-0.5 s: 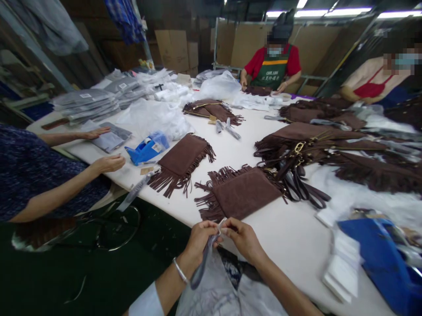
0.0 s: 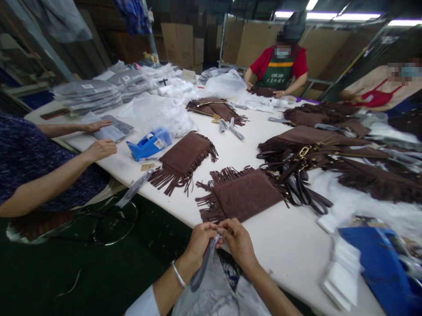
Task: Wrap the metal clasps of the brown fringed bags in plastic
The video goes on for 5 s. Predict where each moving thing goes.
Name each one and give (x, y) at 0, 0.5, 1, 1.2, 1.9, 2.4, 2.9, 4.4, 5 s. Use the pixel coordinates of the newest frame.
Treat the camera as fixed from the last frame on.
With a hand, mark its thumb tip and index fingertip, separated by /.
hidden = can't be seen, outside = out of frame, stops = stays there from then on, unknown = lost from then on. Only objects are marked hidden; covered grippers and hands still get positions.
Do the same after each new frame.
brown fringed bag with wrist strap: (244, 194) (244, 195) (246, 196) (246, 196) (252, 199) (255, 199) (255, 200) (251, 201) (250, 202)
left hand: (220, 234)/(220, 230) (223, 230)/(219, 233) (224, 229)/(222, 233) (225, 231)/(223, 235) (225, 236)/(225, 241) (228, 238)/(230, 242) (229, 242)/(229, 242) (225, 241)/(224, 243) (223, 244)/(221, 250)
right hand: (223, 229)/(219, 231) (223, 229)/(226, 228) (228, 236)/(224, 237) (227, 245)/(223, 237) (230, 250)/(228, 240) (235, 252)/(231, 241) (235, 252)/(230, 241) (222, 250)/(223, 238) (219, 256)/(220, 239)

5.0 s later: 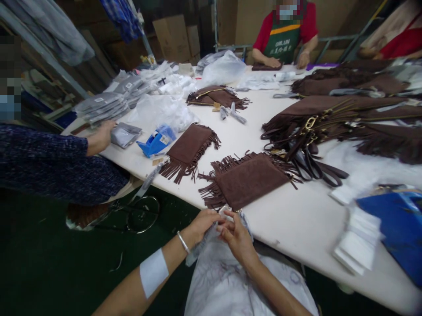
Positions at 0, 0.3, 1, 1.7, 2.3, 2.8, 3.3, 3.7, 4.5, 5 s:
brown fringed bag with wrist strap: (249, 180) (247, 181) (246, 182) (250, 181) (247, 183) (243, 186) (243, 189) (242, 190) (241, 188) (211, 167)
left hand: (226, 219)/(225, 224) (212, 222)/(215, 230) (200, 245)/(203, 248) (190, 268)/(199, 257) (226, 223)/(225, 229) (226, 207)/(222, 217) (221, 206)/(216, 214) (219, 203)/(218, 214) (218, 205)/(221, 208) (186, 174)/(188, 184)
right hand: (223, 228)/(224, 216) (243, 209)/(237, 202) (242, 201)/(237, 196) (242, 201)/(237, 196) (245, 206)/(239, 201) (262, 193)/(268, 195) (255, 189)/(255, 174) (248, 193)/(250, 176) unknown

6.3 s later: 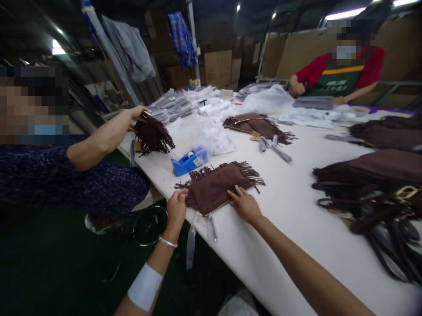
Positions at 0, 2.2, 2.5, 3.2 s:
brown fringed bag with wrist strap: (216, 187) (229, 168) stops
stack of brown fringed bags: (376, 186) outside outside outside
right hand: (231, 201)/(228, 191) outside (417, 177)/(417, 184) outside

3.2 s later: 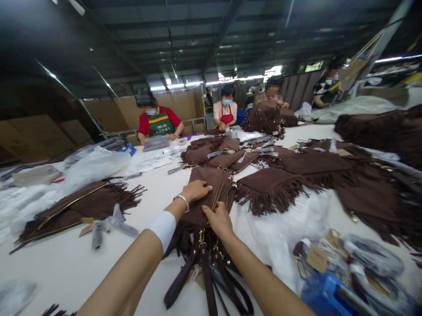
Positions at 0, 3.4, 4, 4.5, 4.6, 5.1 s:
stack of brown fringed bags: (204, 200) (133, 290) (129, 289) (139, 293) (140, 302) outside
left hand: (213, 184)/(208, 179) (137, 235)/(141, 240) (160, 313)/(153, 239) outside/(172, 268) outside/(174, 273) outside/(172, 291)
right hand: (206, 207)/(214, 205) (151, 263)/(142, 266) (170, 310)/(158, 298) outside/(181, 303) outside/(188, 312) outside

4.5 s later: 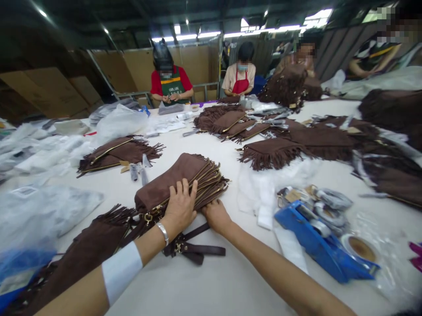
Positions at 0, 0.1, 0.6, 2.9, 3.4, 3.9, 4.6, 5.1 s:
stack of brown fringed bags: (181, 186) (183, 188) (179, 199) (191, 202) (191, 202) (191, 202) (181, 194) (187, 209)
left hand: (196, 211)/(197, 182) (196, 212)/(198, 185) (198, 220)/(198, 191) unknown
right hand: (204, 213)/(198, 208) (210, 218)/(203, 211) (239, 265)/(228, 249) outside/(280, 315) unknown

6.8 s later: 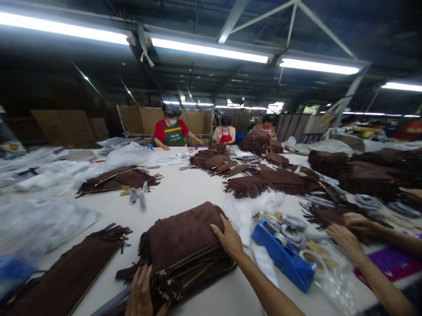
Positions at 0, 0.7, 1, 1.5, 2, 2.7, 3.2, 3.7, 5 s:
right hand: (215, 227)/(222, 216) (192, 249)/(184, 245) (191, 243)/(186, 242) (164, 264)/(167, 255) outside outside (287, 301)/(281, 301) (289, 305)/(282, 299) outside

